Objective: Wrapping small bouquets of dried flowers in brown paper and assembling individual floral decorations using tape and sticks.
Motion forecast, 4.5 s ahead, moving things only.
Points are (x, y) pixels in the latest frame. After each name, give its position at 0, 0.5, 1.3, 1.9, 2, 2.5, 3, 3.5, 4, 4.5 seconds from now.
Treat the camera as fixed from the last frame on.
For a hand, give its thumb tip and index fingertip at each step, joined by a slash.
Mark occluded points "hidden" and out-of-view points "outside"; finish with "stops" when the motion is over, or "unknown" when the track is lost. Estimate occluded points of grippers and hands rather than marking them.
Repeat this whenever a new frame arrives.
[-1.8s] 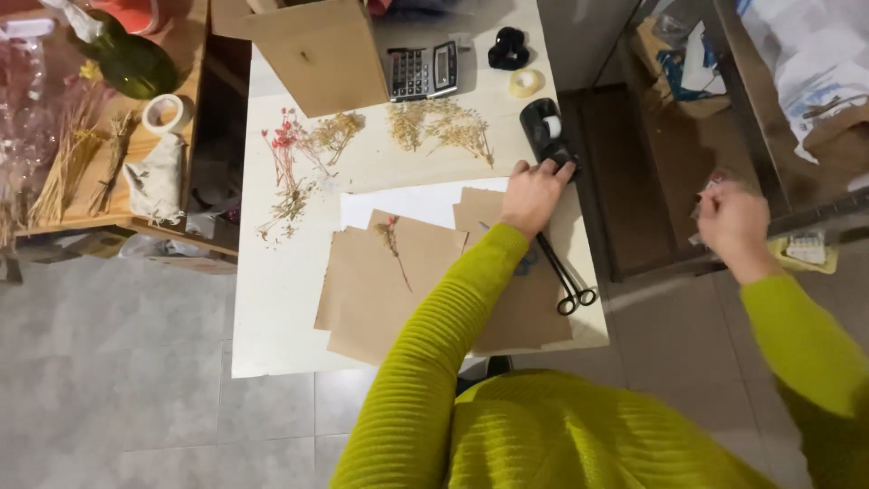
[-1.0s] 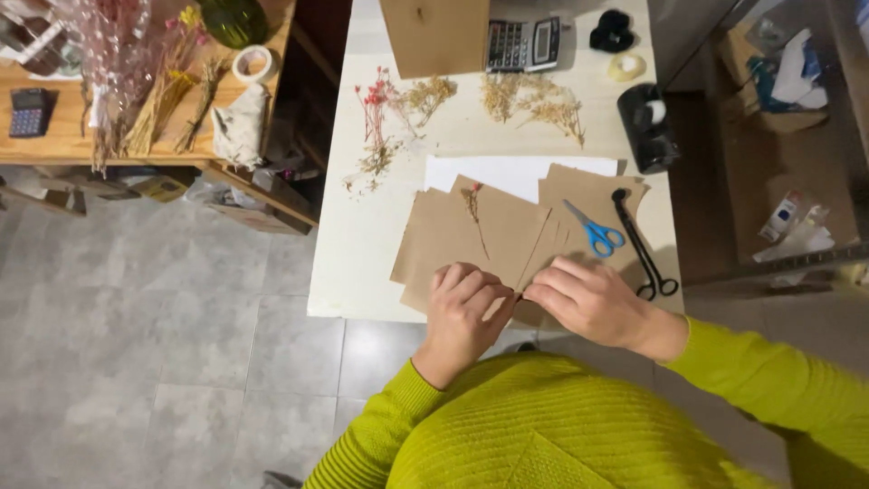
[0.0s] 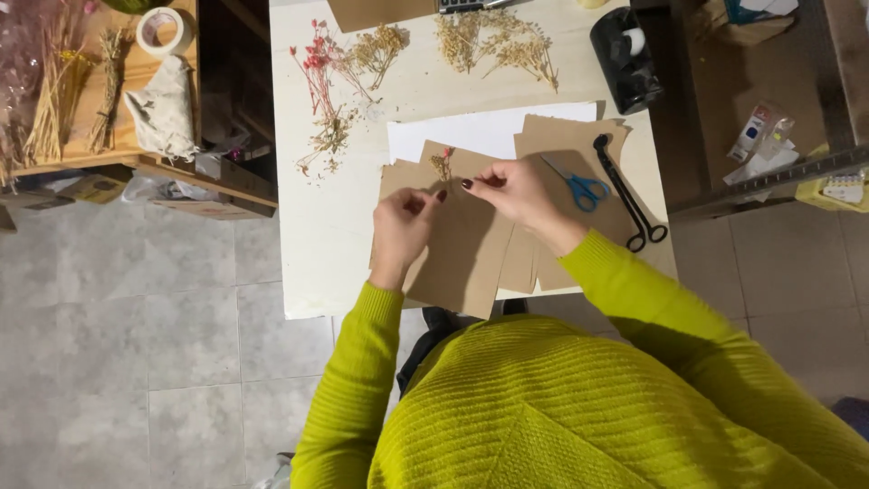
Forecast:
left hand: (436, 199)/(433, 204) (436, 188)/(429, 191) (458, 227)/(443, 192) (419, 261)/(396, 226) (375, 313)/(351, 284) (40, 472)/(27, 475) outside outside outside outside
right hand: (473, 187)/(476, 188) (461, 181)/(470, 183) (470, 226)/(454, 188) (468, 212)/(447, 171) (414, 225)/(400, 177) (118, 338)/(85, 326) outside outside outside outside

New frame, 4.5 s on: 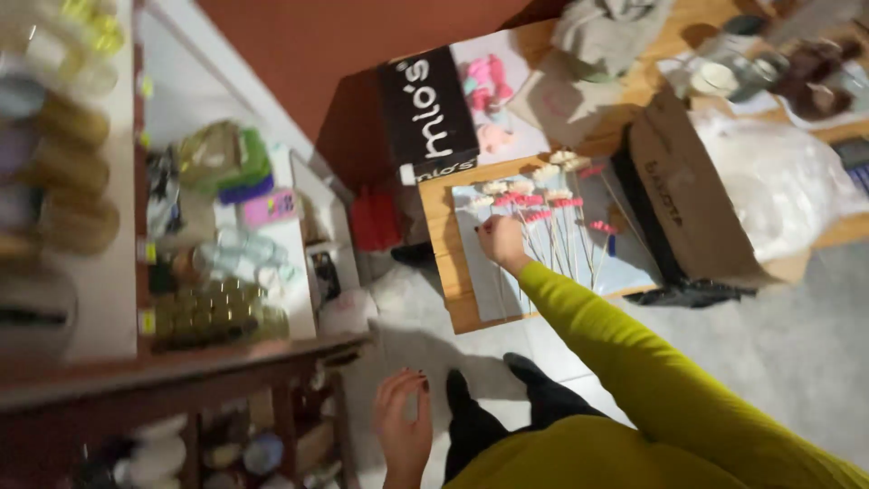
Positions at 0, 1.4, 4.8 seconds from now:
white and pink flower on a wooden stick: (483, 206) outside hidden
left hand: (424, 387)/(422, 382) outside unknown
right hand: (479, 226)/(484, 230) outside outside

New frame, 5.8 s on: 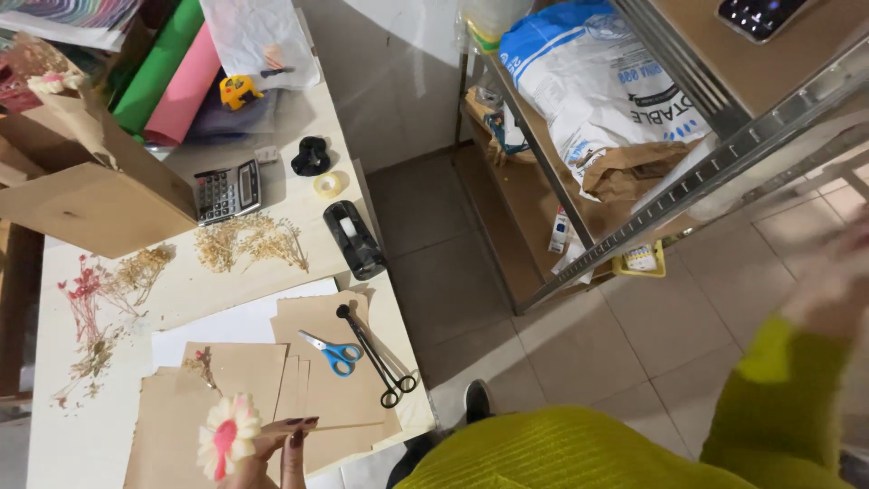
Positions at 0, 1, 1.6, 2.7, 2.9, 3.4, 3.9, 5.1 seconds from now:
white and pink flower on a wooden stick: (234, 435) (120, 394) (112, 386) outside outside (39, 446) (59, 469) (16, 421)
black wick trimmer scissors: (372, 355) (378, 340) (373, 335) (207, 436) (254, 471) (232, 482) (240, 486) (328, 385)
left hand: (289, 435)/(286, 433) (130, 439)/(137, 425) (123, 430)/(134, 413) outside/(28, 453) outside outside outside outside
right hand: (824, 202)/(813, 204) (399, 390)/(407, 363) (396, 377)/(406, 358) (253, 466)/(241, 443) (320, 486)/(308, 450) outside/(302, 452) outside/(319, 447) (393, 398)/(389, 392)

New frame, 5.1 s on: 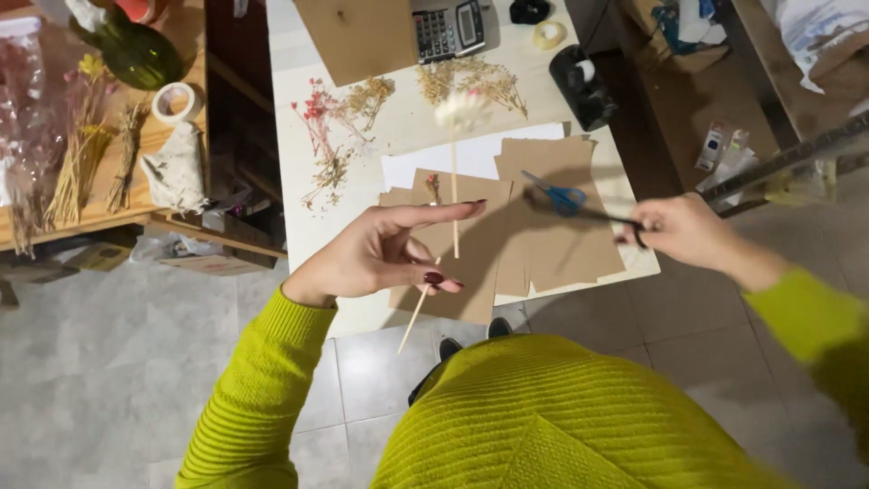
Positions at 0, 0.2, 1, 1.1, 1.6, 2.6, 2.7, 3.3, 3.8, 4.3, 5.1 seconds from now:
white and pink flower on a wooden stick: (455, 140) (449, 166) (528, 142) (584, 106) (578, 156) (464, 245) (468, 246) (471, 231) (471, 215) (477, 130) (549, 61)
black wick trimmer scissors: (591, 215) (586, 166) (568, 144) (568, 144) (568, 144) (568, 144) (568, 144) (568, 144) (568, 144) (591, 157) (635, 150)
short wooden stick offcut: (415, 311) (416, 309) (465, 293) (455, 253) (441, 186) (422, 95) stops
left hand: (430, 280)/(470, 211) (428, 278)/(465, 210) (483, 260)/(517, 199) (461, 211)/(479, 155) (406, 117)/(393, 109) (454, 248)/(454, 232) (459, 248)/(457, 232) (466, 249)/(463, 231) (472, 232)/(469, 189) (482, 150)/(480, 110) (551, 88)/(557, 49)
right hand: (632, 244)/(626, 239) (609, 203)/(608, 193) (531, 167)/(515, 166) (564, 145)/(550, 141) (573, 188)/(566, 183) (473, 250)/(476, 235) (475, 253)/(477, 237) (478, 254)/(484, 238) (481, 253)/(480, 243) (617, 195)/(619, 176) (638, 229)/(642, 181)

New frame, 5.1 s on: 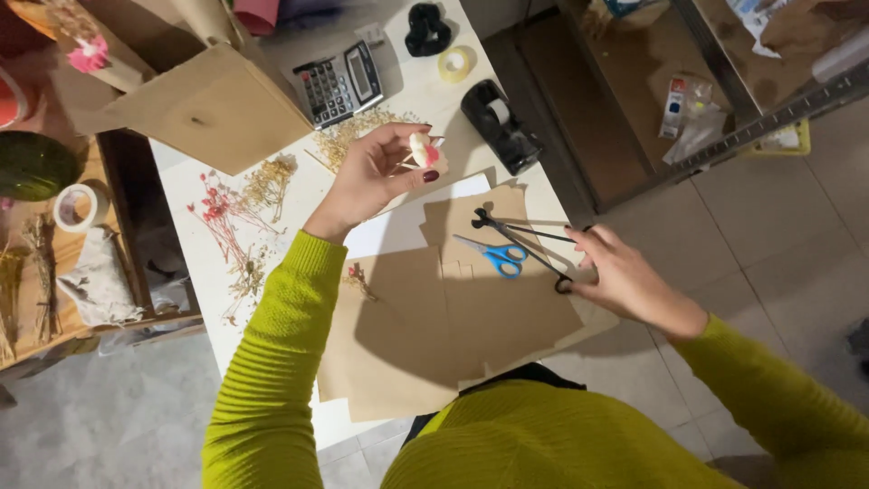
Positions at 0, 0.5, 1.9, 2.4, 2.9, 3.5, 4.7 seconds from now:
white and pink flower on a wooden stick: (421, 151) (433, 169) (447, 176) (444, 176) (437, 177) (354, 257) (365, 298)
black wick trimmer scissors: (531, 243) (549, 224) (524, 215) (522, 217) (524, 200) (509, 223) (486, 233)
left hand: (429, 182)/(428, 133) (439, 193)/(440, 144) (449, 204)/(459, 156) (446, 204)/(456, 156) (440, 207)/(449, 158) (358, 286)/(357, 228) (352, 377)/(329, 340)
right hand: (569, 293)/(565, 238) (582, 252)/(568, 247) (563, 257)/(561, 247) (557, 251)/(555, 249) (563, 244)/(556, 238) (530, 266)/(544, 239) (378, 315)/(379, 308)

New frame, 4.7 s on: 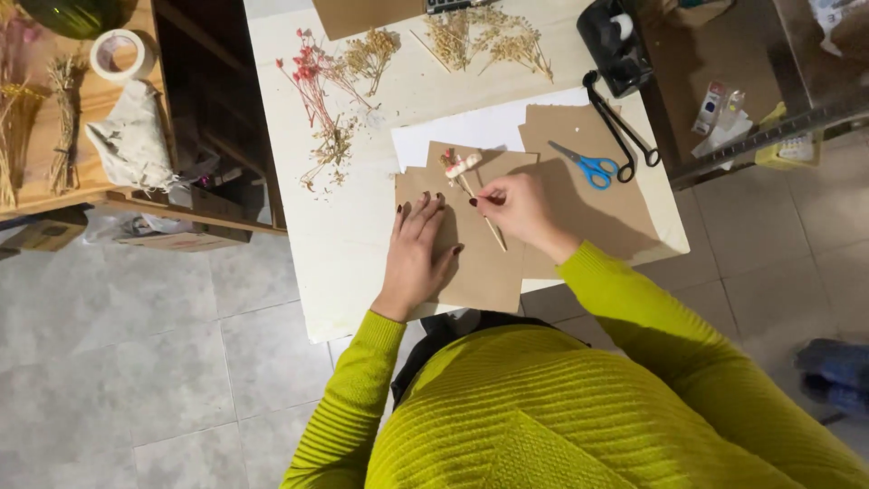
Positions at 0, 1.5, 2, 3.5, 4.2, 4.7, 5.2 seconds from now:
left hand: (455, 249)/(441, 207) (453, 251)/(446, 215) (452, 250)/(445, 216) (454, 251)/(452, 220) (492, 197)/(502, 187) (641, 95)/(641, 69) (640, 82)/(639, 68)
right hand: (479, 201)/(478, 195) (467, 210)/(470, 205) (474, 203)/(478, 200) (469, 209)/(473, 208) (587, 146)/(584, 137) (628, 52)/(628, 58) (647, 65)/(646, 66)

